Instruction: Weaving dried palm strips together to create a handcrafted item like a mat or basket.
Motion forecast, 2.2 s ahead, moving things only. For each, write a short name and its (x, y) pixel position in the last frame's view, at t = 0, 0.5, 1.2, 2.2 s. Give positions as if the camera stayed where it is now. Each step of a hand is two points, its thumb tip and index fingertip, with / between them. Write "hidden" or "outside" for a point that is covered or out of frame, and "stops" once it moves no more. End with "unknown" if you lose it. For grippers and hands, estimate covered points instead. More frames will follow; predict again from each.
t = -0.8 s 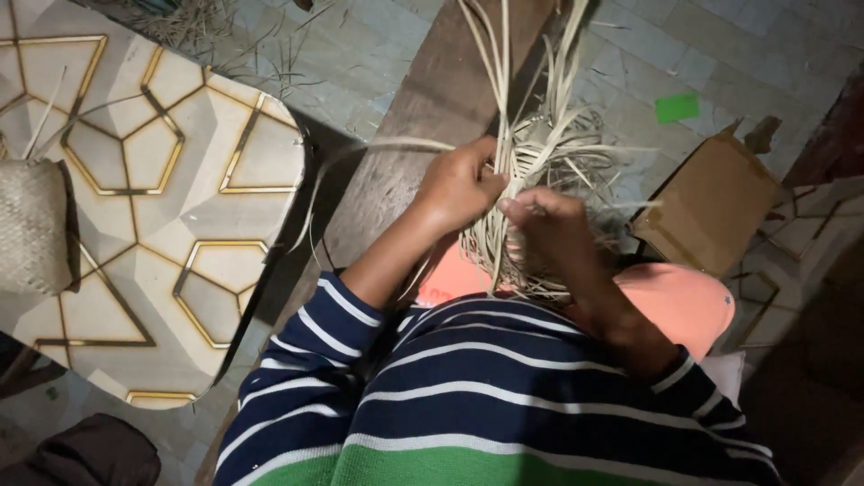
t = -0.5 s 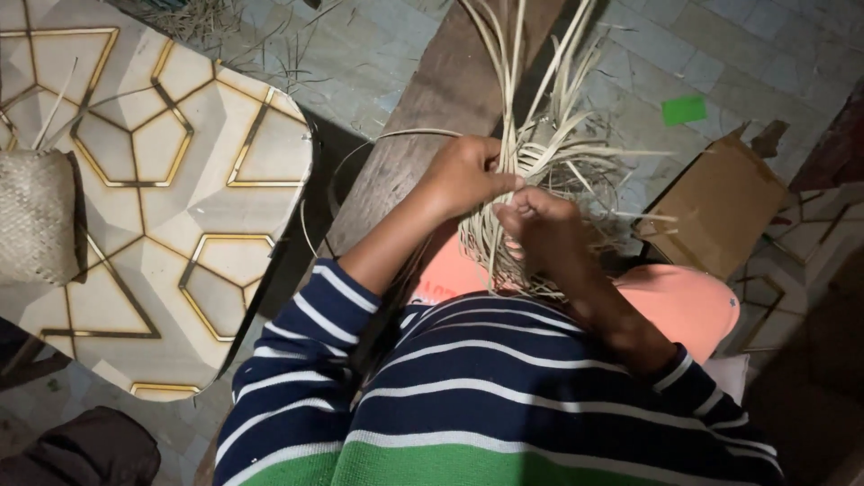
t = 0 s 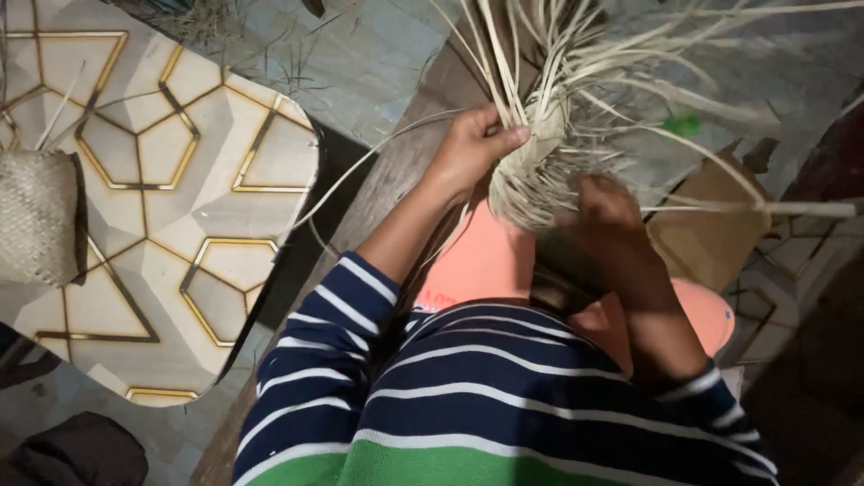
partly woven bundle of dried palm strips: (543, 151) (547, 178) (553, 183) (550, 197)
left hand: (529, 139)/(527, 125) (540, 176)/(546, 167) (543, 188)/(538, 180) (529, 191)/(536, 189)
right hand: (558, 214)/(572, 177) (561, 178)/(565, 170) (583, 158)/(579, 148) (565, 154)/(571, 159)

